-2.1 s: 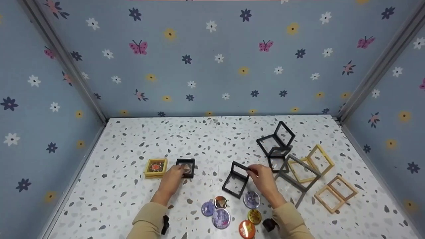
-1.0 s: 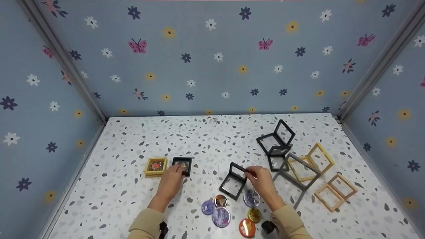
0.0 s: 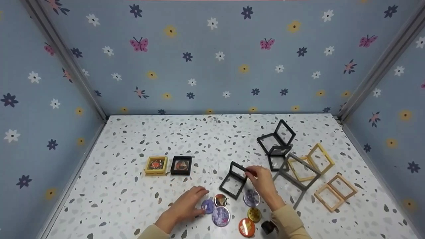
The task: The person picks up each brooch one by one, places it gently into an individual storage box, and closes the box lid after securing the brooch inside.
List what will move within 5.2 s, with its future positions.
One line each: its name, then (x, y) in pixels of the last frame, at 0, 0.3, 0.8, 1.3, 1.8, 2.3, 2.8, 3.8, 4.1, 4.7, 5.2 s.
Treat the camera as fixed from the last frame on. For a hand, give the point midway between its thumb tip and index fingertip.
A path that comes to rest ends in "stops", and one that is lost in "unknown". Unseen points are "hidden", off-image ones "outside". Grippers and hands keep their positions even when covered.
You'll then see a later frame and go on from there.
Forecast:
small round purple brooch: (208, 206) (208, 206) (208, 206) (208, 206) (208, 201) (215, 192) (227, 187) (232, 185) stops
left hand: (203, 197) (203, 201) (205, 203) (205, 202) (205, 197) (213, 189) (224, 184) (229, 180) (229, 180) (228, 180) (225, 182)

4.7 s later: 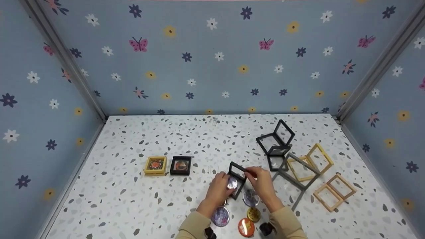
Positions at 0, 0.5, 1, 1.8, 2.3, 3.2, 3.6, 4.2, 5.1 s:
left hand: (228, 180) (224, 182) (221, 186) (219, 185) (219, 184) (219, 184) (220, 182) (222, 186) (218, 185)
right hand: (240, 168) (240, 168) (240, 168) (237, 174) (233, 183) (230, 192) (231, 191) (264, 176) (311, 167)

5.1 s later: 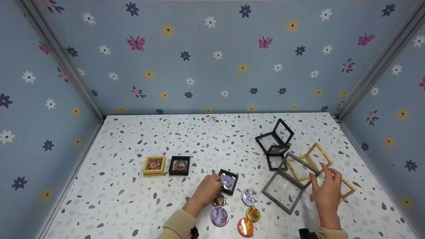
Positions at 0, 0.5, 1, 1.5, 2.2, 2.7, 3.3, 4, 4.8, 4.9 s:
small black hinged display box: (227, 181) (222, 178) (218, 174) (213, 170) (209, 167) (206, 166) stops
small round purple brooch: (226, 181) (221, 178) (218, 174) (212, 170) (208, 166) stops
large gray hinged display box: (290, 182) (289, 182) (287, 182) (281, 182) (274, 180) (271, 179) stops
left hand: (218, 184) (213, 180) (209, 177) (206, 173) (201, 170) (198, 169) (198, 168) (212, 173) (235, 193) (237, 194)
right hand: (311, 166) (310, 168) (308, 170) (300, 170) (293, 170) (289, 169) stops

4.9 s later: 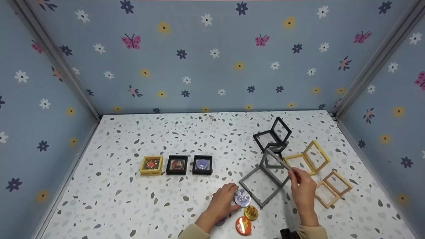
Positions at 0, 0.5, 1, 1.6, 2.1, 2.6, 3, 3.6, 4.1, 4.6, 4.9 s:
round lavender and white brooch: (242, 197) (242, 198) (242, 198) (248, 194) (256, 188) (261, 184) stops
left hand: (235, 193) (237, 195) (237, 195) (243, 191) (251, 184) (256, 180) (257, 181) (256, 180) (249, 181) (241, 184) (240, 183)
right hand: (285, 167) (285, 167) (285, 167) (285, 167) (285, 167) (285, 167) (285, 167) (285, 167) (284, 168) (280, 171) (275, 175)

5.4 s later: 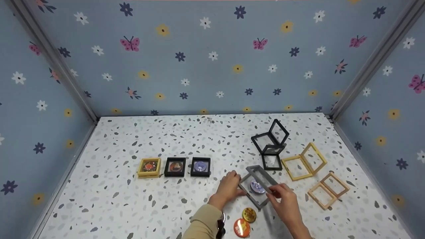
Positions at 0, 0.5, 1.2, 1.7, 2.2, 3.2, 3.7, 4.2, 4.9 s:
large gray hinged display box: (259, 185) (259, 186) (259, 187) (259, 187) (258, 187) (252, 185) (249, 183) (241, 178) (234, 168)
round lavender and white brooch: (258, 186) (258, 186) (258, 186) (258, 186) (258, 186) (251, 183) (247, 182) (240, 177) (233, 168)
small black hinged display box: (272, 157) (272, 157) (272, 157) (272, 157) (272, 157) (272, 157) (271, 158) (271, 159) (268, 166)
right hand: (262, 188) (256, 196) (253, 202) (253, 201) (263, 185) (273, 142) (272, 145) (272, 147) (268, 153)

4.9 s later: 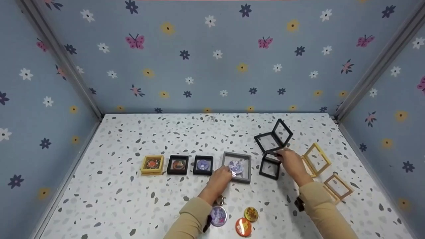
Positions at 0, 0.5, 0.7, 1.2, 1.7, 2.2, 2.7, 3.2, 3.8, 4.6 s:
small black hinged display box: (271, 165) (268, 171) (265, 175) (261, 182) (256, 186) stops
left hand: (223, 173) (221, 169) (221, 169) (222, 169) (221, 167) (223, 169) (221, 178) (217, 191) (216, 196) (216, 197)
right hand: (272, 153) (269, 159) (267, 163) (262, 169) (257, 173) stops

